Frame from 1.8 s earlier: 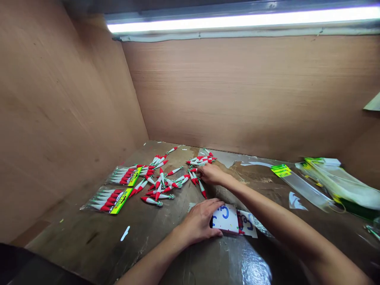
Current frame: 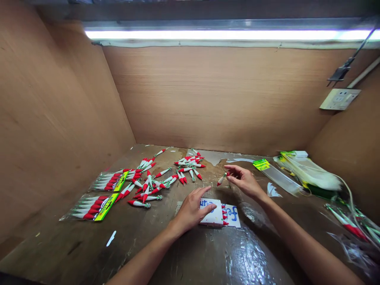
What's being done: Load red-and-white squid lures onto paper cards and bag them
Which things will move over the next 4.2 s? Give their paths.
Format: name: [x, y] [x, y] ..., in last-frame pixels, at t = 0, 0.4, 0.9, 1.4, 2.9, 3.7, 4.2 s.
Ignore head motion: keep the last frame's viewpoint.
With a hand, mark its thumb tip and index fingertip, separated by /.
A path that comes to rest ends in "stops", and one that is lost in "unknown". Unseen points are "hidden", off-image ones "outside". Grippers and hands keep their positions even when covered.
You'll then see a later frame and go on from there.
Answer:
white folded paper card with blue lettering: [214, 212] [215, 212] [215, 211] [214, 207] [223, 215] [221, 216] [216, 218]
red-and-white squid lure: [221, 179] [223, 178] [236, 193] [235, 199] hidden hidden hidden
clear plastic bag with yellow header: [277, 176] [277, 176] [277, 176] [277, 176] [274, 172] [214, 206] [196, 194]
bunch of red-and-white squid lures: [224, 215] [225, 215] [225, 213] [224, 210] [233, 218] [234, 219] hidden
left hand: [215, 205]/[212, 186] [223, 186]/[223, 187] [208, 216]/[207, 186] [208, 222]/[210, 193] [218, 214]/[219, 188] [203, 197]/[201, 204] [185, 189]/[186, 191]
right hand: [228, 176]/[225, 167] [228, 179]/[224, 168] [243, 190]/[241, 187] [244, 200]/[242, 197] [280, 171]/[278, 170] [232, 193]/[231, 201] [218, 236]/[206, 201]

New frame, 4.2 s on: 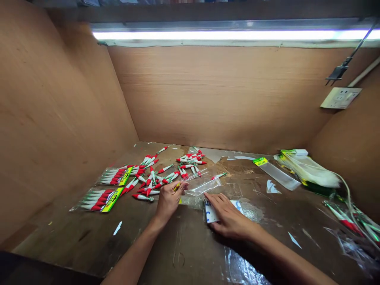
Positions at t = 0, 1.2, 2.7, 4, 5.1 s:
white folded paper card with blue lettering: [216, 211] [258, 226] [243, 231] [199, 165] [204, 181]
clear plastic bag with yellow header: [197, 188] [214, 204] [213, 211] [221, 182] [213, 211]
bunch of red-and-white squid lures: hidden [246, 219] [230, 219] hidden [210, 212]
left hand: [186, 184]/[187, 186] [199, 202]/[207, 204] [236, 248]/[238, 240] [213, 178]/[214, 164] [201, 178]/[212, 170]
right hand: [218, 228]/[206, 196] [267, 242]/[257, 212] [247, 248]/[241, 215] [267, 231]/[277, 205] [256, 222]/[255, 202]

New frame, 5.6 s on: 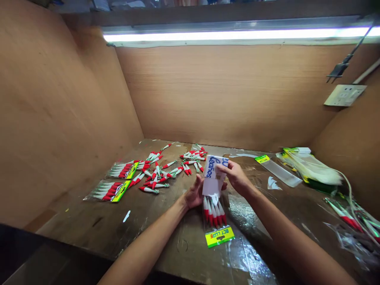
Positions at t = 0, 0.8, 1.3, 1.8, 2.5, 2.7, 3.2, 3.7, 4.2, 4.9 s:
white folded paper card with blue lettering: [214, 174] [255, 178] stops
clear plastic bag with yellow header: [216, 216] [218, 212] [215, 206] [214, 212] [214, 214] [215, 213] [214, 212] stops
bunch of red-and-white squid lures: [214, 212] [218, 208] [218, 202] [218, 207] [218, 210] [219, 208] [217, 207] stops
left hand: [198, 175]/[220, 179] [204, 172]/[216, 178] [220, 194]/[215, 194] [222, 200]/[218, 196] [221, 203]/[218, 197] [220, 202]/[218, 195] [221, 201]/[218, 191] [221, 201]/[219, 191] [219, 203]/[218, 189] [217, 200]/[217, 187]
right hand: [219, 166]/[216, 163] [219, 189]/[221, 193] [231, 187]/[228, 188] [228, 187]/[226, 188] [227, 191]/[224, 190] [227, 189]/[226, 189] [227, 190]/[228, 196] [227, 188]/[226, 194] [225, 193]/[223, 198] [226, 189]/[223, 192]

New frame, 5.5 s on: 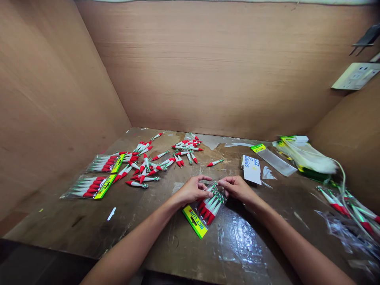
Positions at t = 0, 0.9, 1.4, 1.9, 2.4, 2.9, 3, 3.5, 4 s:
clear plastic bag with yellow header: [205, 209] [204, 209] [206, 209] [204, 211] [204, 209] [202, 211] [203, 211] [209, 204] [211, 201]
bunch of red-and-white squid lures: [210, 205] [208, 206] [210, 206] [209, 208] [207, 206] [206, 207] [206, 206] [210, 200] [210, 197]
left hand: [213, 196]/[212, 181] [215, 194]/[211, 181] [214, 189]/[212, 177] [211, 195]/[209, 195] [211, 193]/[209, 185] [210, 191]/[209, 186] [211, 189]/[210, 186] [210, 180]/[206, 181] [210, 180]/[207, 174]
right hand: [219, 183]/[218, 190] [217, 191]/[219, 194] [218, 191]/[220, 193] [218, 192]/[219, 194] [219, 193]/[218, 194] [218, 192]/[215, 194] [218, 194]/[213, 192] [221, 178]/[222, 168] [216, 184]/[212, 180]

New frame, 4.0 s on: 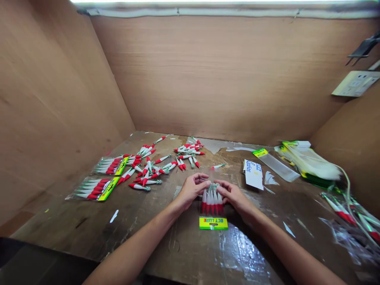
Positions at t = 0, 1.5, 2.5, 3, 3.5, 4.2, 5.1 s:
clear plastic bag with yellow header: [213, 205] [215, 198] [213, 210] [211, 213] [212, 221] [219, 209] [218, 217]
bunch of red-and-white squid lures: [212, 201] [215, 194] [213, 205] [212, 209] [213, 216] [218, 203] [218, 212]
right hand: [218, 188]/[214, 184] [218, 188]/[217, 182] [219, 186]/[219, 191] [212, 183]/[208, 180] [221, 186]/[219, 188] [331, 179]/[341, 166] [223, 193]/[221, 193]

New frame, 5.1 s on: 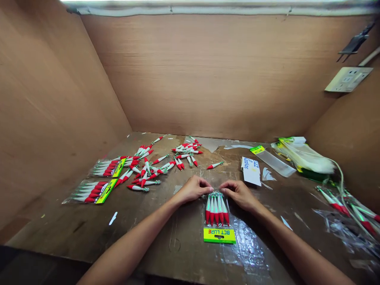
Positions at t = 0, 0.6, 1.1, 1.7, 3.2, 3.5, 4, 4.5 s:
white folded paper card with blue lettering: [251, 171] [251, 171] [251, 171] [251, 171] [228, 175] [201, 202] [198, 190] [193, 183]
clear plastic bag with yellow header: [218, 215] [218, 219] [218, 224] [218, 222] [91, 191] stops
bunch of red-and-white squid lures: [217, 210] [218, 215] [218, 219] [218, 216] [88, 191] stops
red-and-white squid lure: [214, 165] [214, 165] [214, 165] [214, 165] hidden [214, 166] [210, 158] [200, 179]
left hand: [214, 190]/[213, 191] [217, 203]/[218, 193] [218, 230]/[217, 195] [220, 202]/[216, 192] [148, 235]/[138, 204] [200, 218]/[197, 181] [189, 202]/[192, 175] [187, 194]/[188, 169]
right hand: [222, 191]/[220, 191] [225, 193]/[218, 193] [233, 207]/[219, 206] [228, 200]/[228, 199] [241, 180]/[239, 181] [217, 175]/[213, 169] [215, 159]/[214, 154] [206, 180]/[203, 178]

